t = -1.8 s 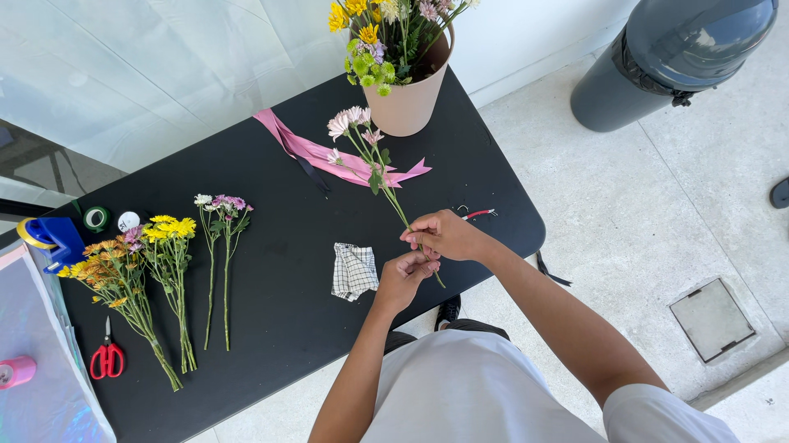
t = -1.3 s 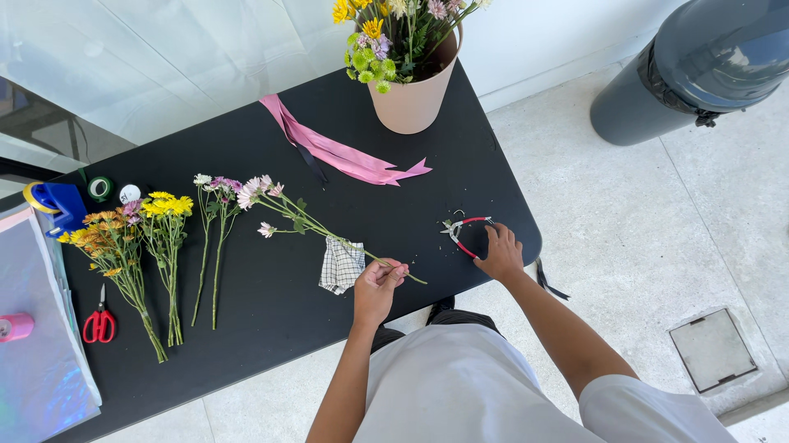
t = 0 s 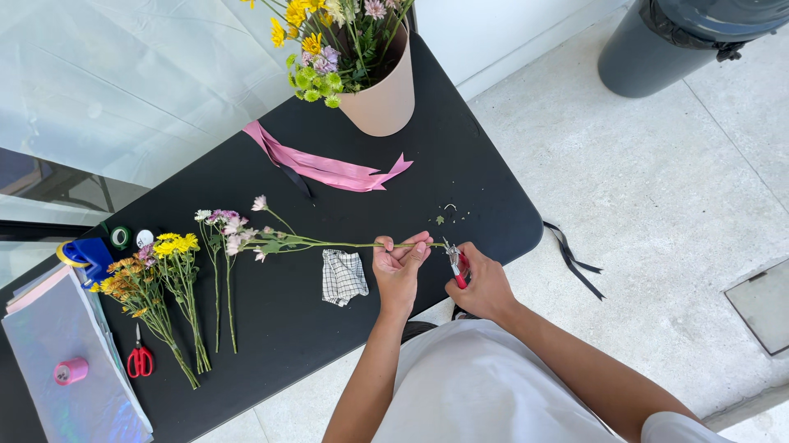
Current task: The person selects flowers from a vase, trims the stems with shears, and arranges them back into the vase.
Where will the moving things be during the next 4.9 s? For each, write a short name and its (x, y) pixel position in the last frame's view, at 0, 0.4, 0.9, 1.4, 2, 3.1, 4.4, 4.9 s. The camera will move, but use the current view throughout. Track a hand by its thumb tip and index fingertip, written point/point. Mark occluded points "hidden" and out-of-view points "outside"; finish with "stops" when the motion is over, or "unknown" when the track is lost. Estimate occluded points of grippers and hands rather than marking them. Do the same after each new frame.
pale pink flower stem: (320, 244) (327, 250) (329, 253) (329, 252) (329, 251) (324, 251) (304, 243) (289, 246)
red-handled pruning shears: (456, 262) (457, 261) (457, 259) (456, 255) (454, 254) (454, 234) (475, 222) (475, 222)
left hand: (422, 243)/(396, 246) (429, 241)/(403, 247) (430, 235)/(406, 242) (429, 232)/(406, 240) (430, 231)/(406, 239) (419, 236)/(399, 241) (382, 313)/(376, 293) (332, 347)/(338, 340)
right hand: (454, 285)/(454, 261) (451, 281)/(456, 261) (451, 280)/(455, 258) (451, 276)/(456, 255) (450, 273)/(453, 255) (451, 248)/(466, 232) (330, 287)/(324, 291) (289, 305)/(287, 304)

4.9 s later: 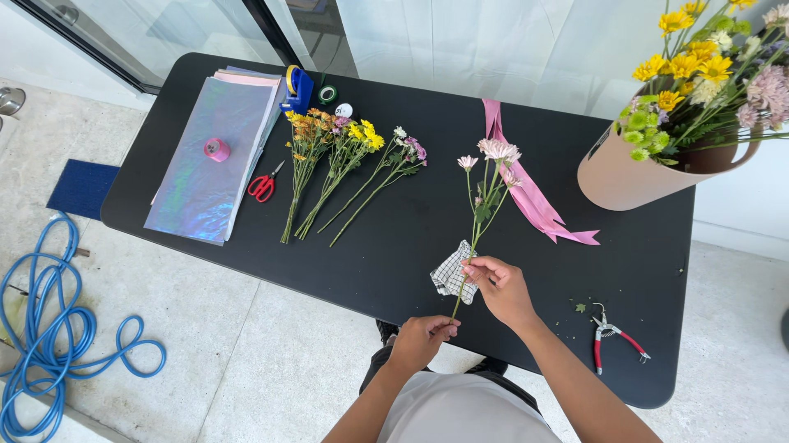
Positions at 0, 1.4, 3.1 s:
pale pink flower stem: (478, 221) (372, 179) (394, 179)
left hand: (451, 327)/(458, 325) (333, 234)/(331, 234) unknown
right hand: (467, 270)/(462, 266) (363, 194)/(366, 197) (498, 402)/(499, 419)

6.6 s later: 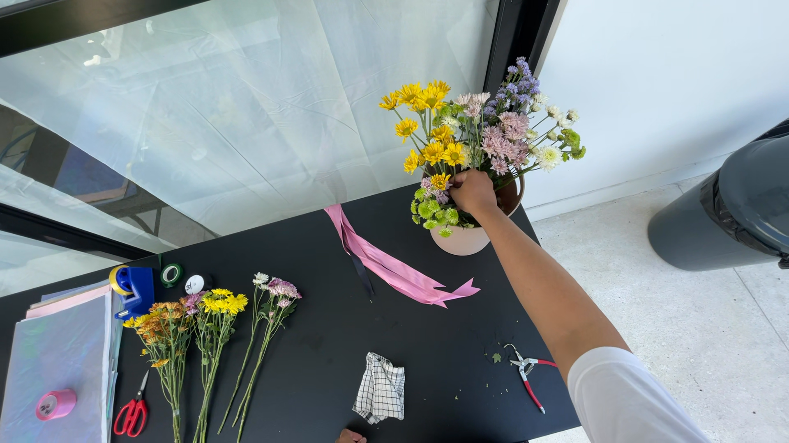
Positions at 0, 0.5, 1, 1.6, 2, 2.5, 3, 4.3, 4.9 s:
yellow daisy stem: (444, 166) (461, 162) (471, 152) (469, 146) (481, 123) (504, 86) (506, 70) (544, 240) outside
right hand: (453, 185)/(451, 182) (469, 182)/(464, 180) (476, 168)/(474, 179) (480, 153)/(478, 152) (490, 124)/(489, 127) (519, 89)/(518, 93) (524, 79)/(517, 79) (579, 321)/(588, 324) outside

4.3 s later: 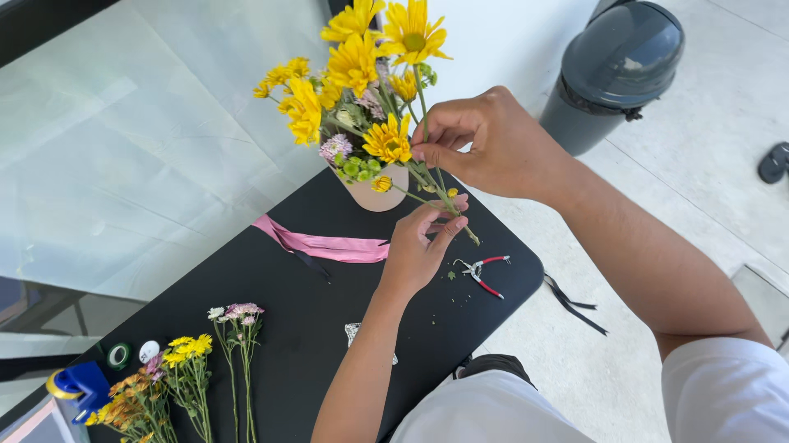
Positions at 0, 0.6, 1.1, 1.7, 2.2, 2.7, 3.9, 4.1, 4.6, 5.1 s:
yellow daisy stem: (401, 135) (610, 274) (724, 303) (772, 312) (786, 317) (784, 320) (744, 331) (668, 315) (536, 283) (454, 272)
white checkered cloth: (355, 333) (355, 333) (355, 333) (355, 333) (355, 333) (355, 333) (355, 333) (355, 333) (355, 333) (381, 345)
left hand: (464, 220)/(467, 203) (650, 363)/(646, 359) (750, 383)/(744, 378) outside/(787, 392) outside outside/(787, 400) (753, 420)/(744, 409) (693, 404)/(683, 394) (407, 361)/(392, 346) (376, 342)/(364, 336)
right hand: (414, 156)/(422, 156) (691, 390)/(700, 396) outside outside outside outside/(766, 430) (699, 428)/(693, 417) (655, 408)/(651, 401) (522, 388)/(517, 374) (431, 377)/(430, 368)

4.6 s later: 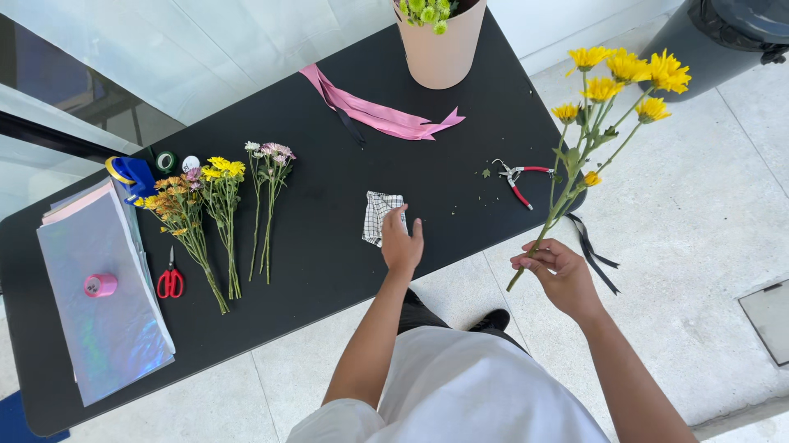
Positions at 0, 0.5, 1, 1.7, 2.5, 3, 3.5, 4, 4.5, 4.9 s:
yellow daisy stem: (577, 166) (493, 129) (431, 103) (412, 67) (444, 69) (439, 73) (471, 50) (444, 77) (386, 138) (396, 140)
white checkered cloth: (381, 217) (399, 212) (401, 214) (405, 211) (406, 202) (413, 215) (376, 217) (368, 237) stops
left hand: (417, 223)/(407, 206) (393, 205)/(382, 201) (405, 207)/(410, 221) (400, 202)/(418, 216) (405, 199)/(408, 225) (405, 209)/(409, 231) (382, 231)/(368, 224) (385, 204)/(393, 198) (409, 206)/(418, 200) (434, 199)/(437, 189)
right hand: (520, 263)/(520, 251) (437, 226)/(438, 219) (404, 198)/(411, 193) (393, 183)/(395, 177) (409, 178)/(407, 174) (404, 185)/(407, 181) (421, 156)/(423, 152) (413, 187)/(416, 184) (408, 229)/(396, 225) (433, 219)/(412, 210)

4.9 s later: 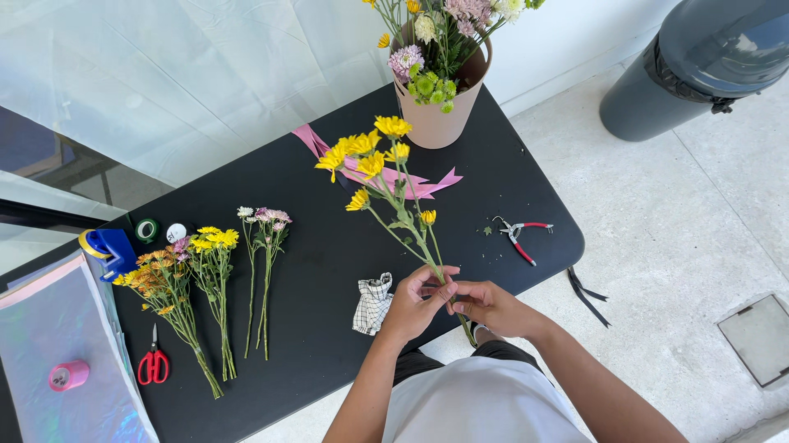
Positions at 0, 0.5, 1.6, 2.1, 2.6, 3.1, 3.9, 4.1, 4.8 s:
red-handled pruning shears: (518, 234) (518, 234) (531, 246) (545, 262) (531, 261) (527, 258) (549, 249) (554, 249) (531, 251)
yellow daisy stem: (409, 224) (415, 224) (393, 225) (420, 232) (424, 232) (423, 230) (464, 188) (479, 190) (463, 214)
left hand: (455, 285)/(456, 273) (482, 262)/(479, 260) (424, 236)/(430, 230) (442, 238)/(447, 231) (448, 236)/(452, 233) (452, 229)/(454, 231) (484, 232)/(484, 225) (488, 236)/(489, 225) (474, 272)/(479, 260)
right hand: (453, 302)/(430, 294) (508, 264)/(500, 243) (528, 269)/(521, 243) (544, 285)/(536, 251) (531, 288)/(523, 256) (525, 276)/(522, 269) (547, 270)/(532, 243) (548, 271)/(531, 238) (527, 274)/(515, 246)

